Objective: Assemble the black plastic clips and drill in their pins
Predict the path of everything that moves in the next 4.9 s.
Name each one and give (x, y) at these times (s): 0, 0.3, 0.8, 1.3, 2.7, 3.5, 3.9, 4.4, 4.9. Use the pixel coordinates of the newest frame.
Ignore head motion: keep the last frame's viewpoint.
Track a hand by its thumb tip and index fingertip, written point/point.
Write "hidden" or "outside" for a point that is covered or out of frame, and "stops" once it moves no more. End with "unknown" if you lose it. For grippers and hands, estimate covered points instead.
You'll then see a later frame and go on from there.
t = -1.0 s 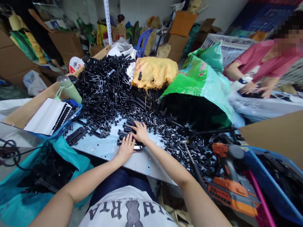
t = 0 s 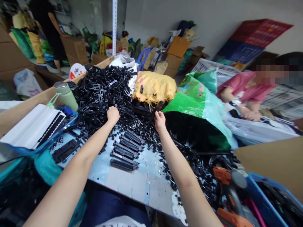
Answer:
black plastic clip: (156, 110) (165, 108) (160, 144) (156, 187) (138, 190) (133, 184) (133, 186) (141, 189) (141, 189)
flat black plastic strip: hidden hidden hidden hidden hidden (156, 209) (158, 215) (159, 219) (163, 220)
left hand: (117, 112)/(115, 111) (113, 111)/(113, 108) (132, 187)/(134, 182) (128, 184)/(130, 179) (134, 189)/(137, 175) (146, 206)/(144, 183) (144, 203)/(142, 186) (162, 161)/(164, 160) (160, 161)/(161, 161)
right hand: (156, 112)/(156, 113) (169, 108)/(163, 107) (163, 144)/(161, 140) (159, 197)/(157, 185) (163, 157)/(163, 149) (151, 202)/(153, 197) (151, 203)/(154, 197) (158, 203)/(158, 195) (167, 181)/(164, 177)

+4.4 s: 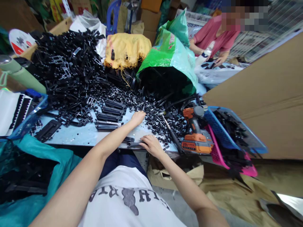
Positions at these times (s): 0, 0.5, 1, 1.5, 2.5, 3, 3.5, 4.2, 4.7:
orange and grey cordless drill: (196, 129) (196, 129) (196, 129) (196, 129) (196, 129) (196, 129) (196, 129) (162, 110) (136, 96)
black plastic clip: (128, 139) (128, 139) (128, 139) (121, 138) (129, 139) (124, 178) (104, 135) (98, 138) (98, 138)
left hand: (142, 116)/(144, 115) (141, 117)/(142, 117) (138, 117)/(140, 117) (111, 132)/(111, 133) (127, 145)/(128, 136) (109, 176)/(124, 172) (114, 135)/(111, 125) (122, 112)/(119, 106) (125, 116)/(121, 108)
right hand: (141, 143)/(141, 139) (147, 128)/(144, 127) (137, 139)/(135, 137) (136, 143)/(130, 140) (136, 145)/(142, 139) (133, 166)/(122, 163) (180, 117)/(192, 114) unknown

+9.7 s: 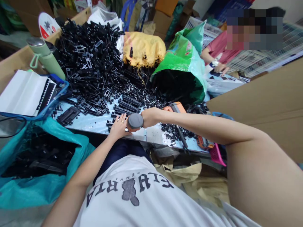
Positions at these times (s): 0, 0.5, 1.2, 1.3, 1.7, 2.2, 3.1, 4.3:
orange and grey cordless drill: (151, 118) (183, 131) (207, 131) (207, 130) (207, 129) (204, 125) stops
black plastic clip: hidden hidden (122, 129) (120, 128) (120, 128) (122, 129) (120, 143) hidden
bunch of assembled black clips: (125, 112) (125, 112) (125, 112) (125, 112) (125, 112) (125, 112) (121, 130) (48, 153)
left hand: (132, 134)/(130, 119) (133, 133)/(130, 117) (120, 125)/(117, 121) (116, 126)/(113, 123) stops
right hand: (144, 126)/(144, 123) (167, 133)/(165, 125) (196, 122)/(198, 124) (195, 122)/(198, 124) (196, 121)/(198, 125) (196, 108)/(200, 110) (124, 127)/(123, 116) (89, 155)/(85, 146)

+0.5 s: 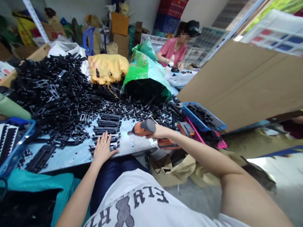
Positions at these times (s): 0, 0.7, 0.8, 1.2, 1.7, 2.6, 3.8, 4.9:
orange and grey cordless drill: (158, 133) (181, 123) (180, 122) (180, 122) (175, 120) stops
black plastic clip: hidden (106, 149) (104, 149) (104, 150) (106, 149) (107, 166) hidden hidden
bunch of assembled black clips: (106, 131) (106, 131) (106, 131) (106, 131) (106, 131) (107, 150) (20, 217) outside
left hand: (118, 150)/(111, 134) (101, 148)/(97, 143) (97, 150)/(94, 147) stops
right hand: (146, 139)/(142, 132) (170, 118)/(173, 119) (170, 118)/(173, 119) (170, 117)/(173, 119) (163, 107)/(168, 107) (105, 148)/(104, 136) (71, 198)/(65, 188) (103, 87)/(107, 87)

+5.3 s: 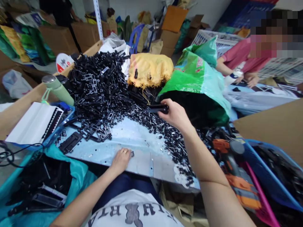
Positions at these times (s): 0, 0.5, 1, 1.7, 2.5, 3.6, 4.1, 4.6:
black plastic clip: (158, 108) (143, 149) (141, 148) (139, 159) (133, 155) stops
flat black plastic strip: hidden hidden hidden hidden (181, 123) (157, 165) (156, 169) (156, 169)
left hand: (129, 156)/(132, 152) (131, 155)/(133, 149) (139, 154)/(140, 145) (134, 160)/(140, 150) (145, 162)/(145, 152) (148, 167)/(146, 155) (125, 120)/(127, 120) (124, 150)/(123, 147)
right hand: (158, 112)/(160, 105) (143, 152)/(140, 144) (145, 152)/(140, 141) (161, 123)/(161, 118) (176, 130)/(176, 127) (155, 165)/(157, 160) (160, 141)/(157, 138) (161, 141)/(158, 136)

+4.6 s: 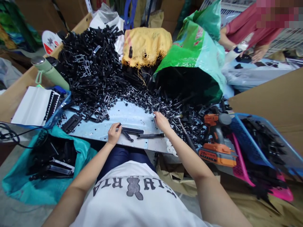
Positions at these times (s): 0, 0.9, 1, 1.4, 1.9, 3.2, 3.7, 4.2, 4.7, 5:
black plastic clip: (131, 132) (131, 132) (132, 130) (138, 132) (147, 162) (128, 104) stops
black plastic clip: hidden hidden hidden hidden hidden (144, 128) (140, 125) (139, 119) (134, 122) (139, 133)
left hand: (121, 127)/(120, 124) (122, 132)/(125, 130) (122, 132)/(124, 130) (136, 136)/(137, 128) (141, 137)/(141, 132) (110, 98)/(109, 97) (132, 122)/(131, 118) (134, 120)/(135, 113) (129, 122)/(130, 118) (133, 132)/(138, 127)
right hand: (155, 118)/(153, 114) (141, 132)/(140, 129) (141, 132)/(140, 131) (145, 138)/(145, 130) (150, 151)/(139, 147) (147, 130)/(145, 125) (138, 119)/(135, 114) (138, 124)/(137, 112) (134, 124)/(132, 117) (165, 98)/(171, 92)

